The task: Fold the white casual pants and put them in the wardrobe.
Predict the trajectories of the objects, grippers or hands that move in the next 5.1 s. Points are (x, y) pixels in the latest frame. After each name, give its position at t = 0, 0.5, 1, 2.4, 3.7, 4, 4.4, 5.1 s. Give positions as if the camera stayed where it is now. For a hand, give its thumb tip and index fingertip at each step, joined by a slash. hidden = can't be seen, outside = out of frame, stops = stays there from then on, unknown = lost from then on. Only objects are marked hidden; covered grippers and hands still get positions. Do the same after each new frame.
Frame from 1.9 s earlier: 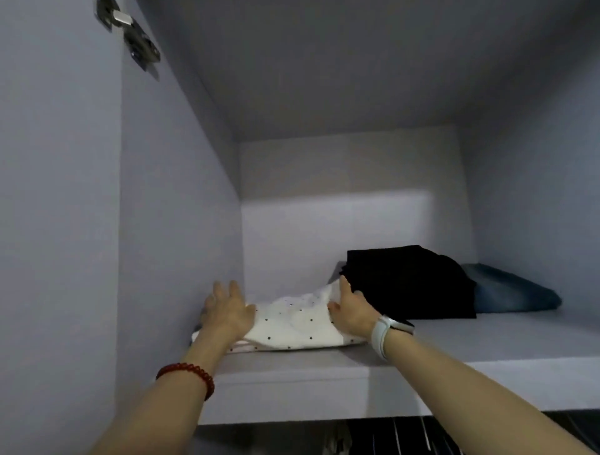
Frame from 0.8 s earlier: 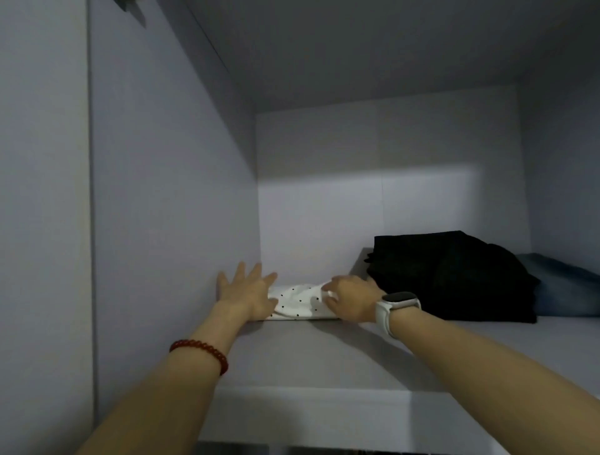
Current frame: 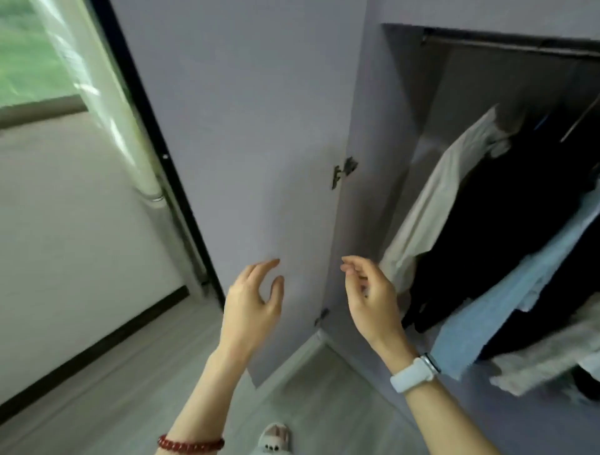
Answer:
left hand: (279, 278)/(279, 260) outside outside unknown
right hand: (347, 268)/(337, 261) (7, 372)/outside outside unknown

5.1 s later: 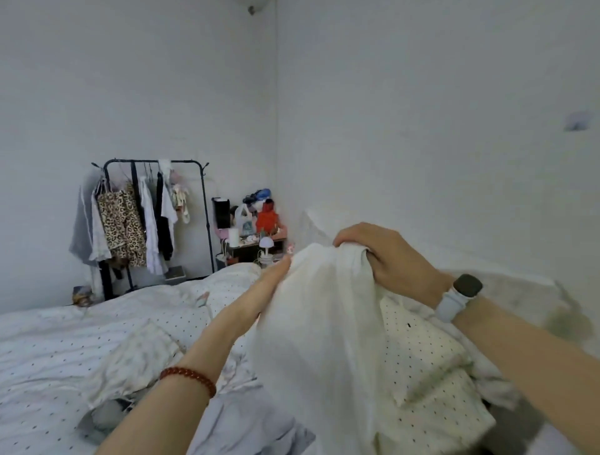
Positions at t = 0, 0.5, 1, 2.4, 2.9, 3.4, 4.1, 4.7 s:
white casual pants: (323, 342) (302, 418) outside outside outside outside outside outside
left hand: (289, 251)/(304, 262) (272, 325)/(275, 323) outside unknown
right hand: (357, 245)/(330, 243) (352, 370)/(328, 322) outside outside outside outside (61, 383)/(68, 382) outside

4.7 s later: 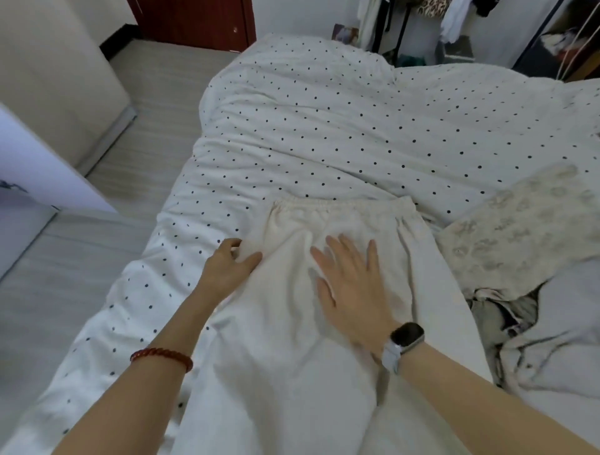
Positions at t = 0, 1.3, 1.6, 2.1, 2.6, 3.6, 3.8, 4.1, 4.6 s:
white casual pants: (323, 342) outside outside outside outside outside outside outside outside
left hand: (259, 249)/(241, 238) outside outside outside outside outside outside outside (299, 340)/(298, 335)
right hand: (322, 273)/(317, 251) outside outside outside outside outside outside outside outside/(414, 448)

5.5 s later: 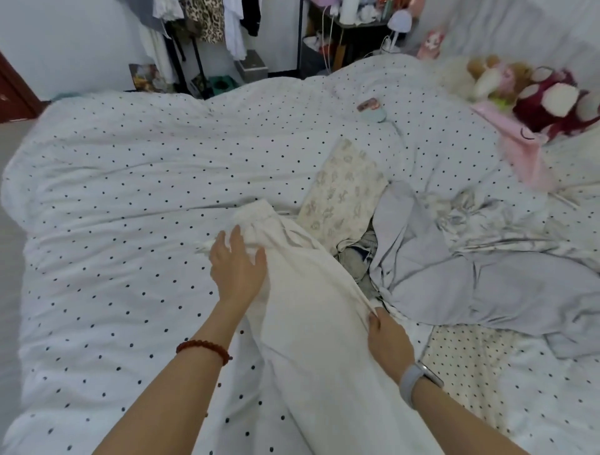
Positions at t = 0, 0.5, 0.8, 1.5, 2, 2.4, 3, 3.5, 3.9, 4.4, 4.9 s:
white casual pants: (323, 338) (323, 350) (338, 363) (372, 405) (387, 440) outside outside outside outside outside (452, 452)
left hand: (259, 246)/(235, 224) (249, 245)/(219, 241) (303, 329)/(258, 305) outside outside outside outside outside outside outside (287, 375)/(308, 399)
right hand: (373, 313)/(373, 325) (378, 329)/(386, 325) (419, 399)/(425, 381) outside outside outside outside outside outside outside (434, 265)/(438, 284)

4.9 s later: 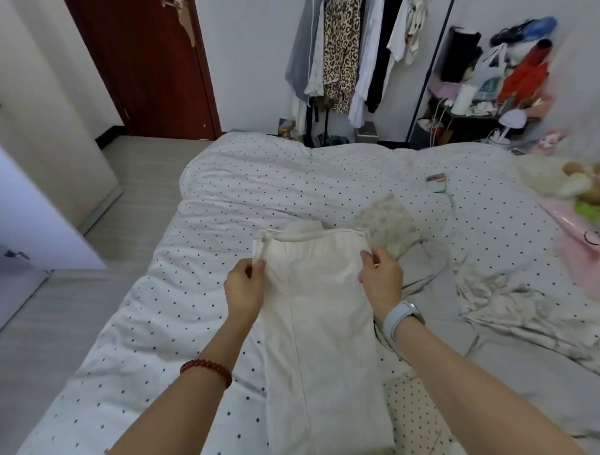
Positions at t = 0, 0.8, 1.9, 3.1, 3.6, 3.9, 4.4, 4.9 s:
white casual pants: (317, 333) (310, 279) (309, 303) (309, 303) (309, 303) (311, 303) (304, 315) (317, 309)
left hand: (258, 259)/(262, 273) (273, 237)/(266, 223) (301, 290)/(297, 273) (299, 372)/(296, 348) (288, 429)/(298, 381) (287, 382)/(293, 371) (267, 357)/(268, 362) (283, 303)/(279, 305)
right hand: (363, 252)/(363, 265) (330, 229)/(329, 220) (314, 291)/(311, 273) (321, 370)/(317, 348) (356, 378)/(362, 361) (380, 383)/(370, 352) (358, 370)/(355, 365) (369, 295)/(366, 299)

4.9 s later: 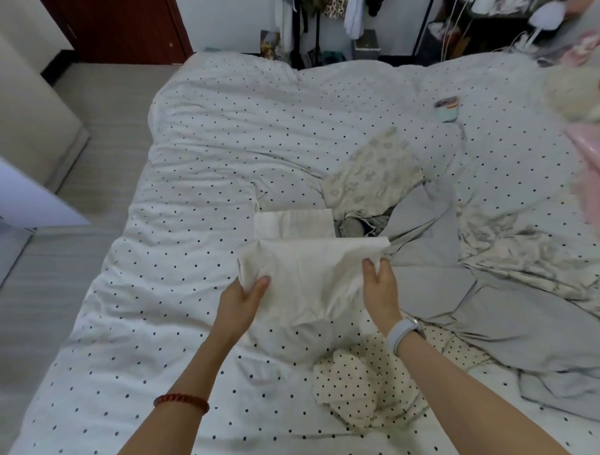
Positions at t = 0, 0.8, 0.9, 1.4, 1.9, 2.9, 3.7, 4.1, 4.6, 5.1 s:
white casual pants: (307, 272) (298, 267) (300, 267) (300, 256) (208, 260) (79, 296) outside outside hidden hidden
left hand: (267, 274)/(263, 275) (259, 236)/(243, 235) (266, 245)/(242, 237) (249, 245)/(237, 241) (122, 280)/(84, 268) outside unknown
right hand: (365, 258)/(362, 262) (331, 228)/(335, 232) (334, 238)/(341, 240) (344, 237)/(345, 231) (264, 235)/(266, 213) (82, 266)/(93, 254) outside unknown

